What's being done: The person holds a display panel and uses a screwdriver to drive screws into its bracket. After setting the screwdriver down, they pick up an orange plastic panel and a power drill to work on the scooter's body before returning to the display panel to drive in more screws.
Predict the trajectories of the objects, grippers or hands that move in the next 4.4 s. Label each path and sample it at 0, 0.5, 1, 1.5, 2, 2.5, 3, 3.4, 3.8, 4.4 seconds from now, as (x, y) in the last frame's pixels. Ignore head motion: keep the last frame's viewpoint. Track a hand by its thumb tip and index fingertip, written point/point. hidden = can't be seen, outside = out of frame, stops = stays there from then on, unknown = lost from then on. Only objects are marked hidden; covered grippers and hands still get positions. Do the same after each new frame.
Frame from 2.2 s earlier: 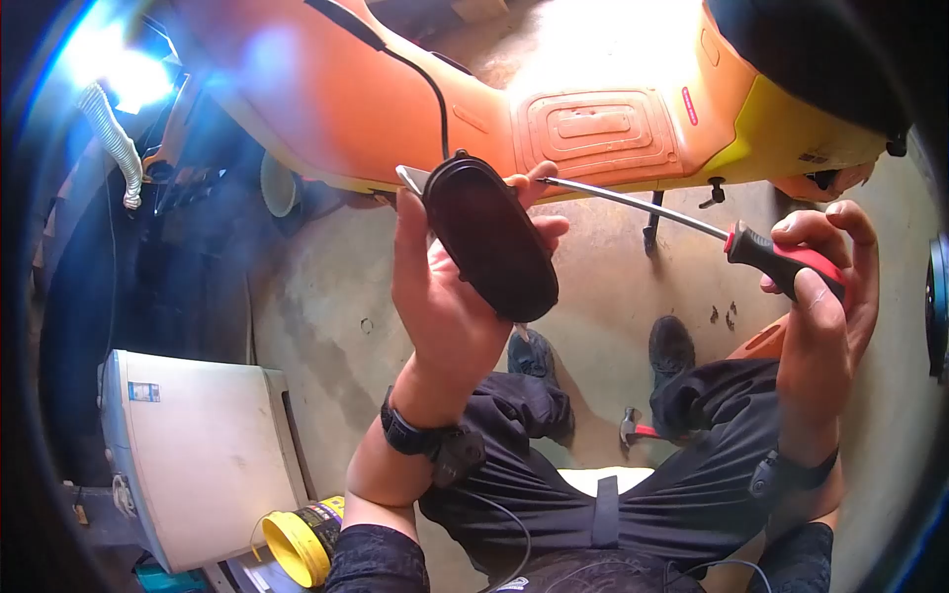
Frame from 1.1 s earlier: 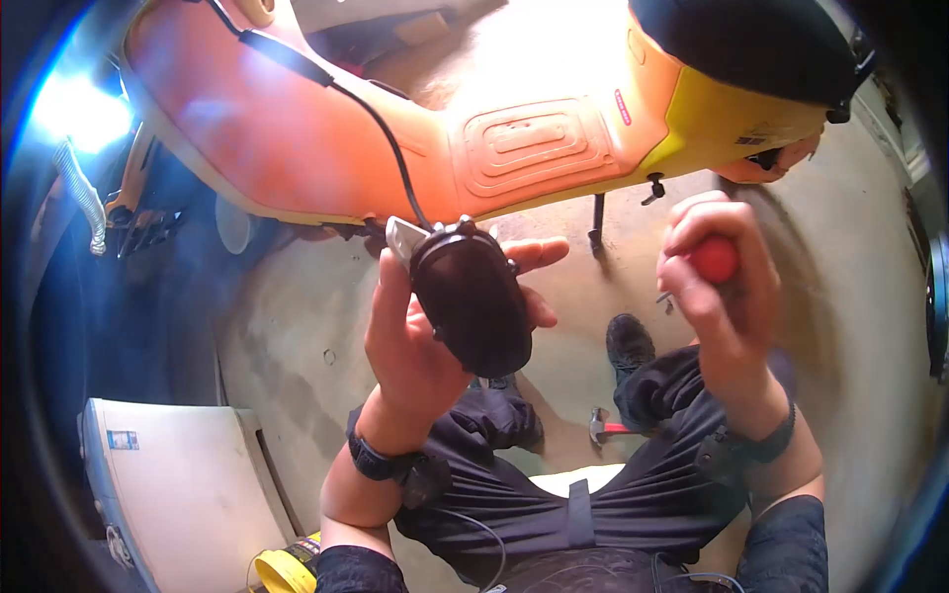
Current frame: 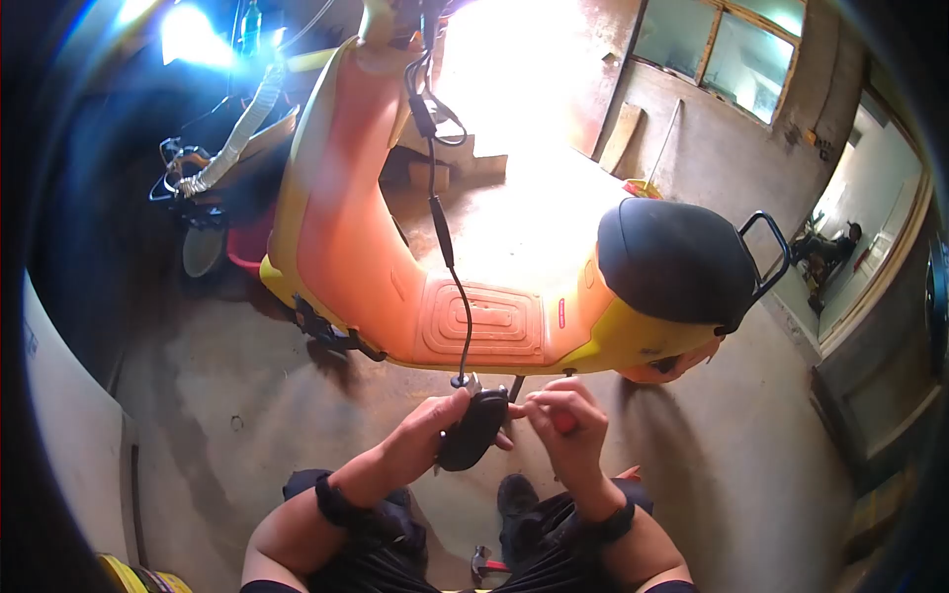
black oval display panel with metal bracket: (473, 428) (478, 419) (471, 417) (468, 408) (463, 405) (462, 404) (453, 395) (431, 375) (435, 376) (443, 377)
red and black screwdriver: (564, 421) (702, 393) (657, 518) (662, 516) (668, 512) (676, 514) (603, 469) (565, 397) (570, 393) (577, 408)
left hand: (463, 385)/(512, 413) (450, 369)/(506, 386) (445, 367)/(495, 381) (450, 363)/(490, 369) (445, 358)/(485, 363) (435, 355)/(490, 373) (419, 342)/(482, 361) (392, 326)/(459, 346) (396, 328)/(457, 343) (412, 338)/(465, 353)
right hand: (529, 405)/(537, 398) (686, 365)/(690, 372) (649, 510)/(649, 515) (627, 516)/(630, 520) (674, 492)/(671, 494) (616, 590)/outside (525, 561)/(559, 557) (534, 402)/(552, 380) (593, 391)/(630, 362) (612, 479)/(629, 421)

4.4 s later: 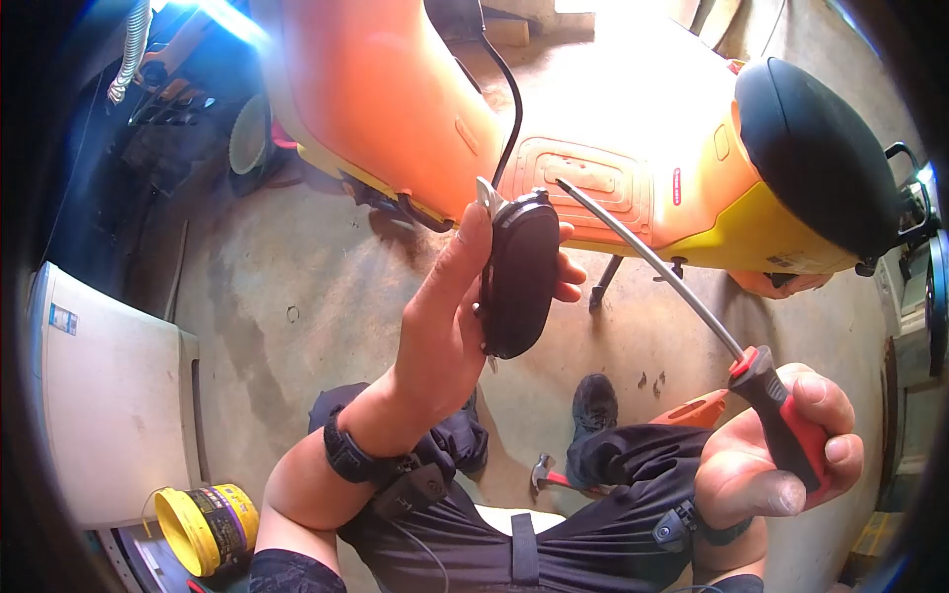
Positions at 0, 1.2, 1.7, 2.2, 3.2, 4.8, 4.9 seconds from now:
black oval display panel with metal bracket: (520, 276) (513, 279) (477, 257) (454, 229) (480, 205) (517, 179) (511, 180)
red and black screwdriver: (759, 381) (760, 375) (731, 312) (692, 305) (699, 312) hidden (721, 311)
left hand: (459, 200)/(564, 231) (451, 206)/(556, 232) (410, 197)/(511, 202) (387, 183)/(486, 206) (429, 196)/(474, 179) (520, 172)/(559, 145) (517, 180)/(548, 148)
right hand: (772, 532)/(838, 443) (800, 520)/(836, 410) (825, 382)/(784, 314) (766, 332)/(713, 307) (721, 339)/(717, 307) (669, 363)/(665, 277) (726, 342)/(724, 283)

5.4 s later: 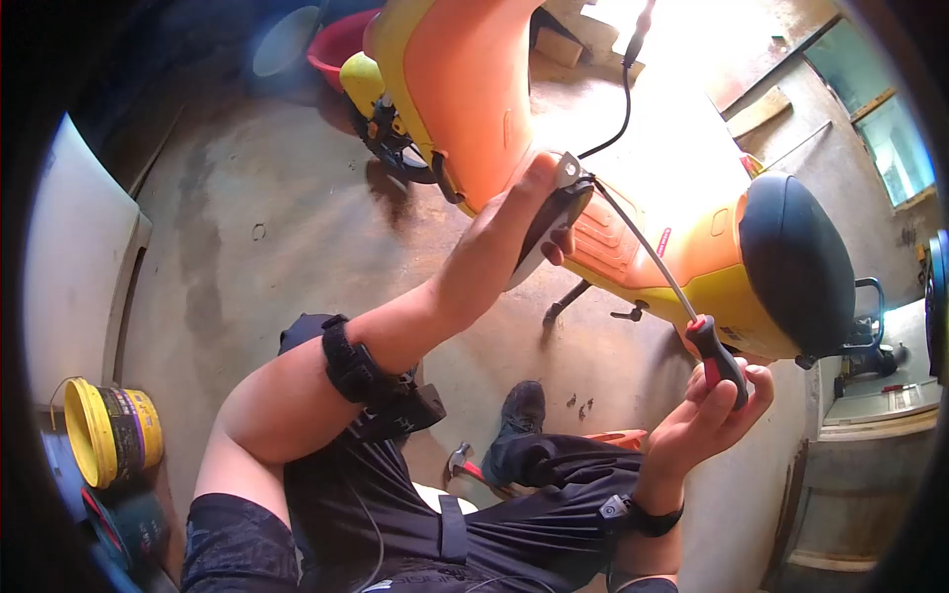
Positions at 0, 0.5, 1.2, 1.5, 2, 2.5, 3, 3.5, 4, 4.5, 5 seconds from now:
black oval display panel with metal bracket: (550, 225) (551, 230) (561, 241) (565, 246) (560, 250) stops
red and black screwdriver: (704, 338) (704, 334) (701, 333) (721, 337) (705, 328) (708, 330) (711, 333) (719, 335) (727, 340) (717, 335) (704, 328)
left hand: (538, 149)/(578, 214) (539, 152)/(576, 217) (554, 157)/(590, 216) (561, 157)/(591, 217) (562, 161)/(586, 220) (568, 165)/(588, 228) stops
right hand: (745, 384)/(749, 360) (755, 385)/(743, 353) (729, 369)/(743, 346) (738, 372)/(762, 354) (717, 358)/(742, 340) (719, 356)/(739, 338) (722, 352)/(740, 340) (731, 357)/(746, 338) (742, 364)/(754, 345) (735, 360)/(743, 343) (722, 354)/(731, 337)

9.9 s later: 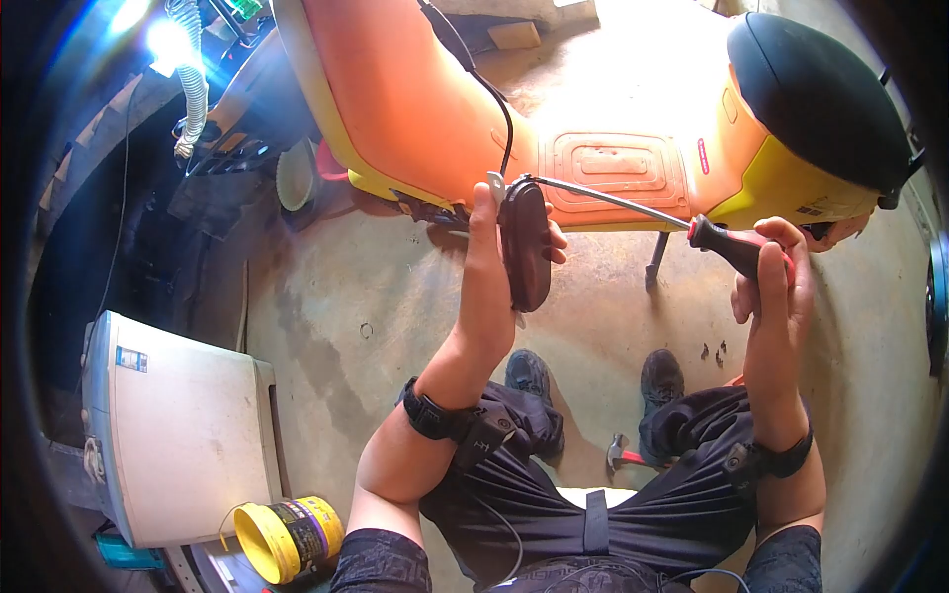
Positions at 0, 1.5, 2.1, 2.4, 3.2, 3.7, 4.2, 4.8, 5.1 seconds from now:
right hand: (771, 251)/(763, 226) (777, 246)/(756, 229) (791, 262)/(772, 223) (763, 255)/(760, 230) (768, 267)/(768, 233) (779, 260)/(772, 235) (766, 261)/(777, 229) (781, 264)/(779, 230) (778, 260)/(780, 226)

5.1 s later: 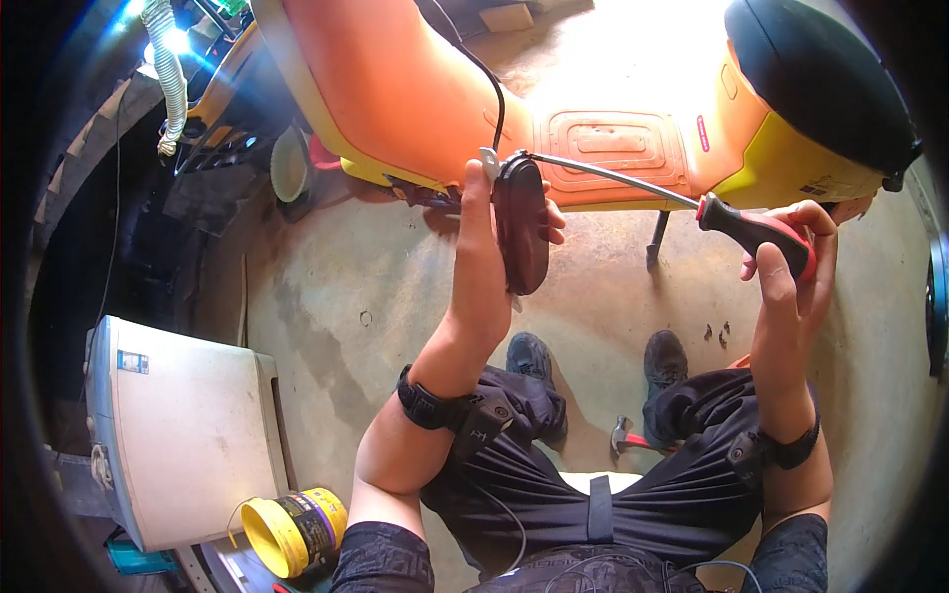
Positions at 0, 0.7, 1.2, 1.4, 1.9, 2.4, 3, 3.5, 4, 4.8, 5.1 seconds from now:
red and black screwdriver: (716, 215) (710, 215) (711, 212) (714, 212) (714, 216) (714, 216) (714, 214) (720, 212) (730, 219) (722, 219) (734, 227)
right hand: (787, 238)/(787, 202) (785, 238)/(774, 209) (792, 229)/(773, 208) (796, 229)/(777, 201) (763, 234)/(781, 203) (764, 241)/(780, 210) (773, 231)/(770, 217) (793, 223)/(780, 209) (786, 265)/(793, 209) (778, 249)/(785, 212) (788, 268)/(795, 230)

